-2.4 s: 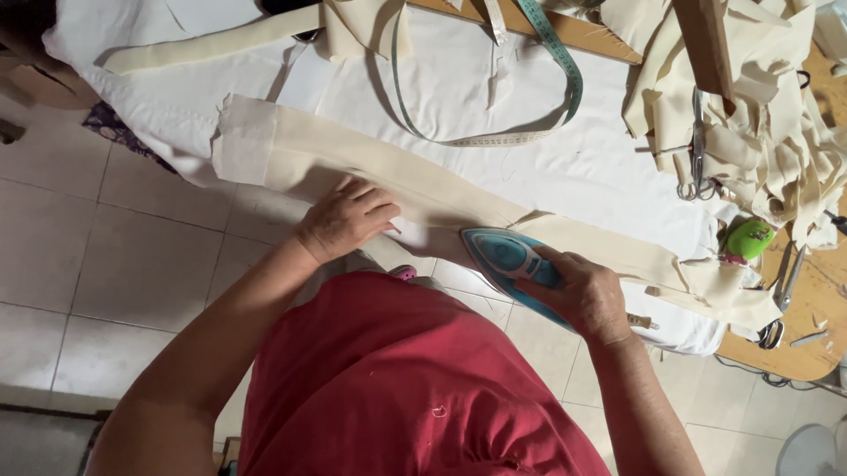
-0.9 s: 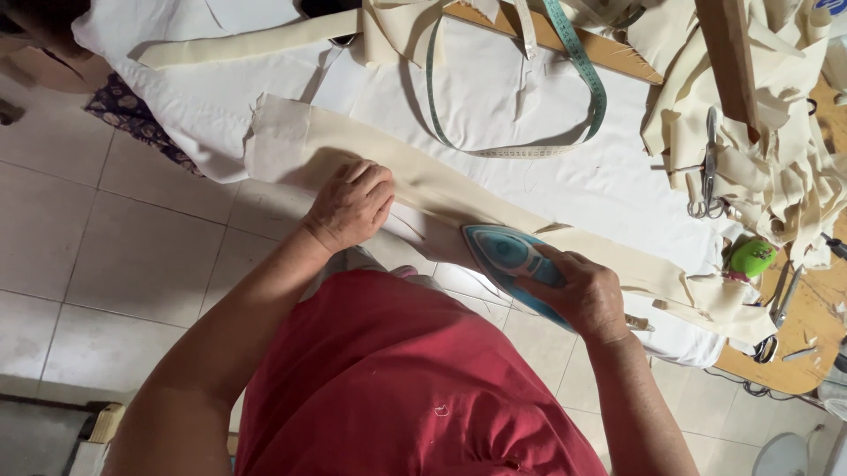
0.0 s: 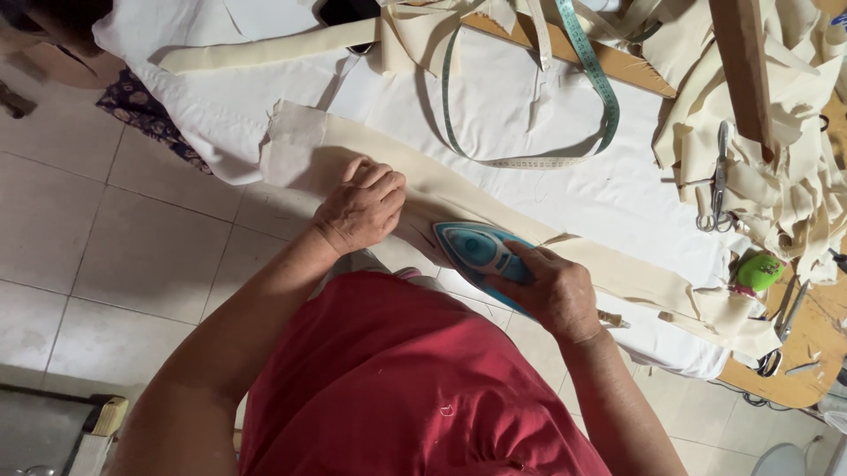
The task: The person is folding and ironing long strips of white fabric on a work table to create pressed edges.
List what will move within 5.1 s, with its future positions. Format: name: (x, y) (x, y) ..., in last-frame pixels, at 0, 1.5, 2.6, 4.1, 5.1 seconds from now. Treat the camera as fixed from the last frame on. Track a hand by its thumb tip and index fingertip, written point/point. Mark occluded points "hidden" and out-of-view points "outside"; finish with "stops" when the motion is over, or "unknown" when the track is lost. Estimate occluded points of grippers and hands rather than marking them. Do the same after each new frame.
teal and white steam iron: (492, 260) (454, 240) (410, 214) (785, 247) (754, 241)
long cream fabric strip: (510, 222) (507, 217) (482, 202) (550, 242) (548, 242)
left hand: (400, 200)/(396, 198) (369, 184)/(357, 184) (352, 154)/(337, 150) (501, 266)/(500, 263) (450, 238)/(447, 232)
right hand: (493, 279)/(506, 242) (453, 258)/(471, 220) (403, 235)/(421, 196) (790, 281)/(830, 263) (724, 302)/(716, 308)

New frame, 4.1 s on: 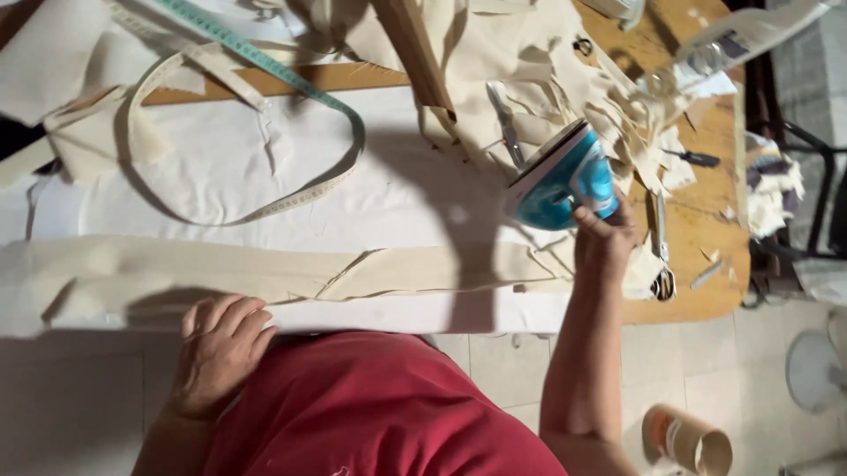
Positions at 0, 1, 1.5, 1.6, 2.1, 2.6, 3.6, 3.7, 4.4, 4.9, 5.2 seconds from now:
teal and white steam iron: (565, 181) (546, 184) (546, 184) (546, 184) (546, 184) (546, 184) (546, 184) (546, 184) (546, 184) (548, 186) (551, 177)
long cream fabric strip: (324, 274) (322, 275) (361, 278) (395, 279) (428, 278) (407, 281) (410, 279) (411, 279) (427, 279) (425, 280) (418, 278)
left hand: (272, 322)/(267, 320) (204, 315)/(200, 310) (206, 309)/(209, 302) (225, 309)/(227, 301) (231, 309)/(224, 287) (247, 313)/(240, 300) (255, 285)/(237, 291) (255, 285)/(240, 290) (256, 291)/(286, 299) (250, 291)/(296, 298) (251, 290)/(302, 296)
right hand: (575, 214)/(603, 180) (555, 253)/(555, 261) (537, 277)/(546, 289) (579, 281)/(578, 286) (359, 311)/(354, 300) (330, 302)/(324, 295) (327, 296)/(330, 290) (326, 298)/(330, 291) (335, 295)/(341, 287) (523, 233)/(562, 208) (545, 214)/(573, 184)

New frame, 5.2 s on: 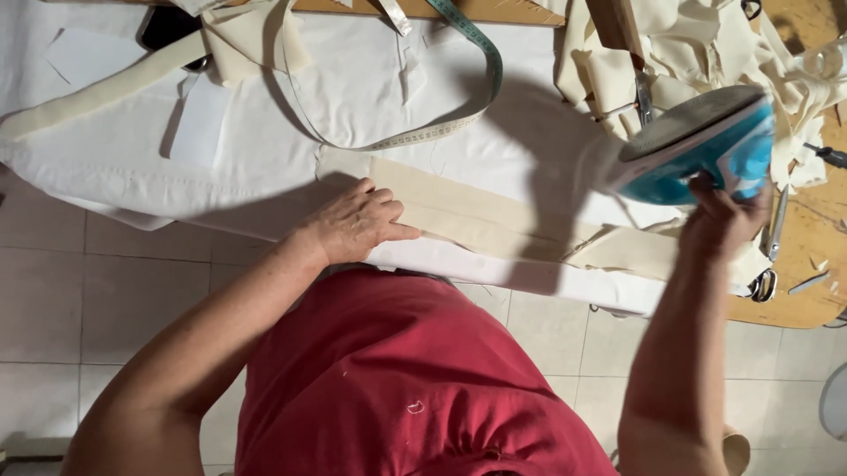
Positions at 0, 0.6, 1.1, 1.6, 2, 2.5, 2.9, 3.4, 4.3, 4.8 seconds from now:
teal and white steam iron: (697, 149) (476, 303) (474, 269) (476, 254) (463, 250) (448, 241) (444, 240) (439, 238) (393, 220) (362, 218)
long cream fabric strip: (543, 233) (535, 226) (527, 219) (522, 214) (523, 213) (513, 209) (508, 206) (512, 206) (507, 211) (502, 214)
left hand: (373, 217)/(419, 232) (377, 216)/(415, 229) (373, 216)/(377, 205) (374, 219)/(368, 210) (373, 218)/(367, 210) (335, 220)/(332, 202) (326, 213)/(320, 209) (326, 198)/(319, 199) (318, 196)/(319, 188) (303, 191)/(305, 175)
right hand: (691, 187)/(737, 159) (473, 326)/(500, 291) (469, 281)/(490, 242) (473, 278)/(473, 237) (460, 269)/(460, 230) (444, 262)/(445, 222) (443, 258)/(443, 218) (437, 259)/(435, 220) (390, 243)/(392, 201) (356, 249)/(370, 205)

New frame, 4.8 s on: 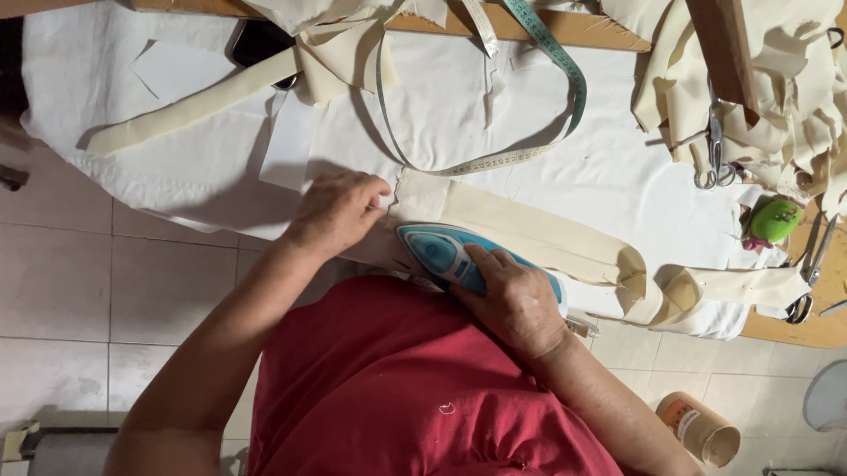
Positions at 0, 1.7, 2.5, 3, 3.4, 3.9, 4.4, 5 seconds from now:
teal and white steam iron: (463, 260) (816, 312) outside outside outside stops
long cream fabric strip: (582, 251) hidden (615, 319) (624, 307) (612, 306) (641, 333) (578, 322) (519, 229)
right hand: (453, 288)/(467, 245) (795, 337)/outside outside outside (846, 316)/outside outside outside (765, 299)/(783, 284)

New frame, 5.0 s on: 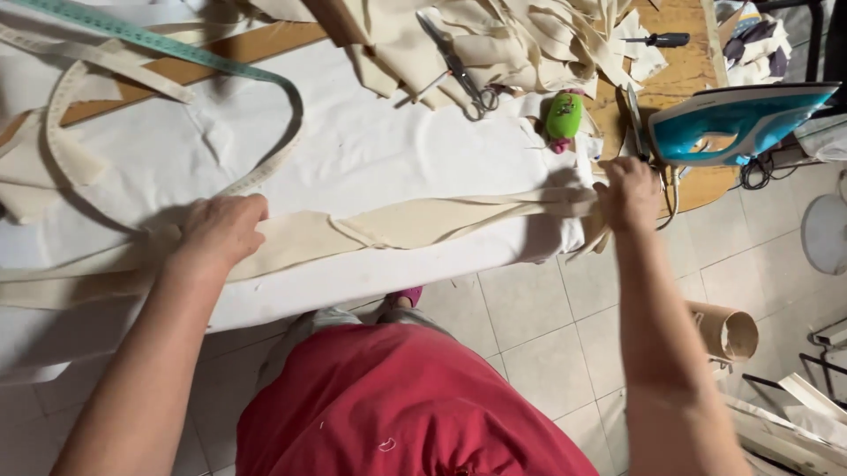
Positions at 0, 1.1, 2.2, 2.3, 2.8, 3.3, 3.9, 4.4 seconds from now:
long cream fabric strip: (318, 235) (358, 228) (348, 236) (350, 237) (346, 237) (346, 236) (339, 232) (336, 228)
left hand: (261, 231)/(263, 215) (350, 257)/(344, 240) (421, 279)/(423, 266) (423, 277)/(427, 258) (424, 249)/(420, 247) (423, 239)/(420, 244) (411, 231)/(408, 233) (412, 233)/(410, 226)
right hand: (598, 188)/(601, 168) (583, 234)/(600, 215) (542, 252)/(526, 244) (539, 247)/(524, 239) (528, 234)/(519, 225) (516, 235)/(511, 233) (510, 225)/(512, 219) (461, 260)/(446, 244)

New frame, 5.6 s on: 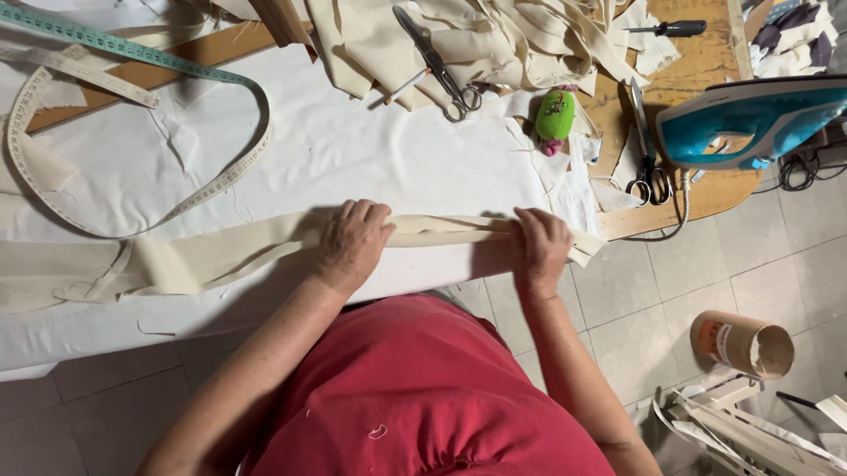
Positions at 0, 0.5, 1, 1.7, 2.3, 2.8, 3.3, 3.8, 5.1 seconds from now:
teal and white steam iron: (746, 124) (746, 124) (746, 124) (746, 124) (746, 124) (746, 124) (754, 125) (587, 218) (502, 218)
long cream fabric strip: (291, 234) (281, 247) (282, 247) (278, 244) (308, 246) (329, 240) (324, 248) (324, 243) (254, 257)
left hand: (389, 230)/(383, 214) (361, 238)/(349, 226) (369, 244)/(363, 229) (370, 227)/(364, 222) (436, 212)/(448, 208) (453, 216)/(456, 215) (434, 218)/(462, 211) (438, 226)/(456, 217) (381, 222)/(379, 230)
right hand: (512, 225)/(513, 211) (557, 233)/(561, 223) (563, 196)/(570, 183) (495, 225)/(492, 218) (493, 211)/(486, 203) (564, 197)/(583, 175) (726, 148)/(752, 140) (587, 237)/(602, 191) (515, 222)/(511, 178)

